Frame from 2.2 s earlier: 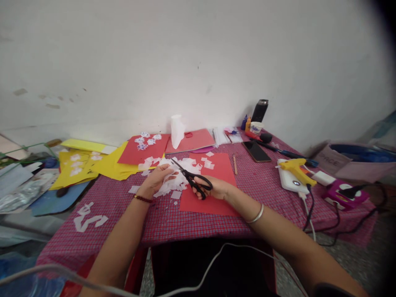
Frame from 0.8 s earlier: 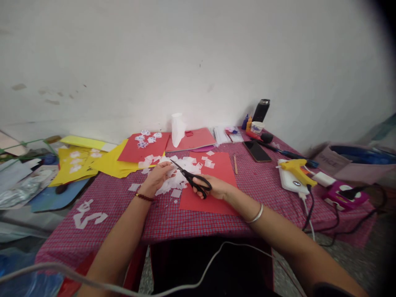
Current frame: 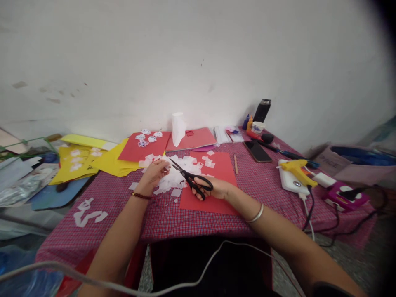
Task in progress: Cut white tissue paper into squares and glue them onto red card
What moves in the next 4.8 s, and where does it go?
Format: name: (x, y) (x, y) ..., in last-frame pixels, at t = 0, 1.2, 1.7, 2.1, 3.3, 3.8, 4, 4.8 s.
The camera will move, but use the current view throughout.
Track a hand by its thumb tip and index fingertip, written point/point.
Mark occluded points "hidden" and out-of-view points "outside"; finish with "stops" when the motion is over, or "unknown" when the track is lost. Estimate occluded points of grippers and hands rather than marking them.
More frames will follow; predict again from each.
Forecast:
black-handled scissors: (192, 178) (194, 173) (196, 170) (192, 171) (211, 142) (206, 135) stops
left hand: (171, 163)/(168, 165) (171, 165)/(169, 154) (170, 161)/(170, 160) (174, 162)/(174, 161) unknown
right hand: (194, 178)/(192, 185) (198, 172)/(192, 179) (201, 167)/(195, 175) (196, 181)/(191, 170) (207, 143)/(208, 140) (207, 148)/(205, 144) (213, 160)/(211, 149) (213, 158)/(211, 153)

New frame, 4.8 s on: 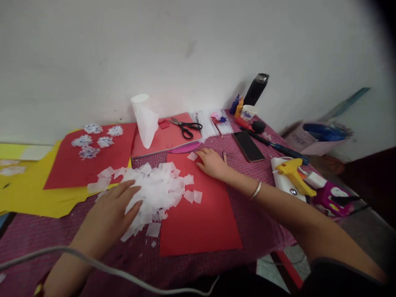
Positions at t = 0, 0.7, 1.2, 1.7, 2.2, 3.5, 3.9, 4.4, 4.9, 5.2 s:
left hand: (141, 202)/(142, 189) (132, 218)/(137, 209) (128, 242)/(131, 227) (176, 216)/(189, 203) (170, 190)/(173, 194) (152, 196)/(156, 199) (170, 179)/(173, 169) (168, 172)/(170, 173) (126, 189)/(131, 187) (145, 221)/(161, 206)
right hand: (198, 162)/(195, 154) (194, 164)/(195, 164) (175, 189)/(174, 191) (178, 176)/(170, 171) (207, 191)/(199, 185) (205, 189)/(201, 188) (205, 187)/(200, 185) stops

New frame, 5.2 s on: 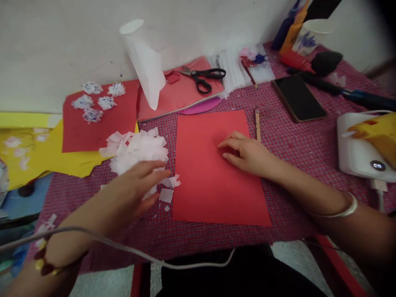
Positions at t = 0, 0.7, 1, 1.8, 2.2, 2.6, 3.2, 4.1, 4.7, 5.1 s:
ragged white tissue scrap: (175, 181) (175, 181) (175, 181) (128, 170) (33, 224) (31, 244) hidden hidden hidden hidden
left hand: (154, 188)/(170, 173) (150, 188)/(163, 170) (111, 170)/(116, 156) (134, 174)/(135, 168) (29, 227)/(29, 222) (9, 258)/(23, 248) (64, 212)/(56, 218) (103, 169)/(104, 160) (125, 211)/(129, 215) (116, 185)/(118, 172)

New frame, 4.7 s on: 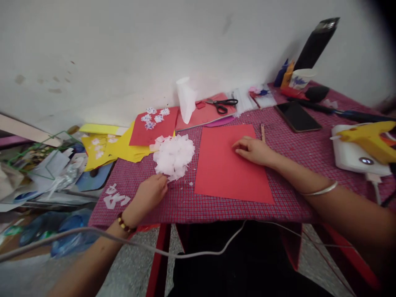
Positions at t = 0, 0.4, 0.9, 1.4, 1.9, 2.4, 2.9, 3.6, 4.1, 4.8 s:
white tissue square: hidden hidden hidden (205, 141) (217, 143) (223, 152) (222, 162) stops
left hand: (164, 182)/(165, 186) (163, 162)/(164, 155) (166, 177)/(166, 181) (212, 145)/(208, 146) (224, 144)/(223, 142) (226, 151)/(229, 153) (208, 189)/(218, 167) (220, 187)/(219, 175) (239, 191)/(250, 177) (240, 197)/(251, 179)
right hand: (238, 150)/(234, 149) (238, 150)/(234, 149) (239, 153)/(234, 153) (238, 154)/(233, 153) (266, 133)/(263, 131) (265, 135)/(259, 128) (254, 140)/(250, 134) (248, 143)/(245, 132) (243, 144)/(240, 121) (269, 115)/(263, 132)

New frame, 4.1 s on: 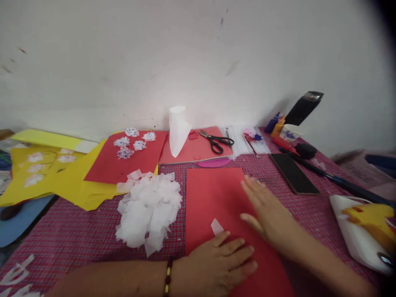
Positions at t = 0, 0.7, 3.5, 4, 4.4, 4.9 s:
yellow hot glue gun: (373, 222) (373, 222) (308, 185) (259, 191) (239, 182) (231, 189)
right hand: (246, 208)/(246, 180) (290, 191)/(282, 213) (307, 206)/(297, 203) (258, 208)/(250, 202) (234, 192)/(233, 193) (226, 195)/(221, 194)

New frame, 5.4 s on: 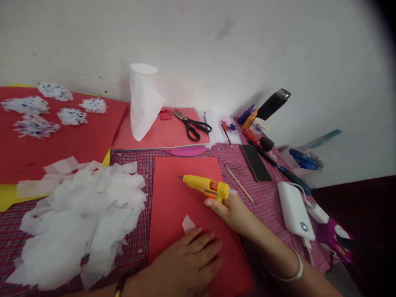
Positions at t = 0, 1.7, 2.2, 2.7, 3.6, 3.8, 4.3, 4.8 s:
right hand: (203, 198)/(196, 187) (211, 194)/(201, 190) unknown

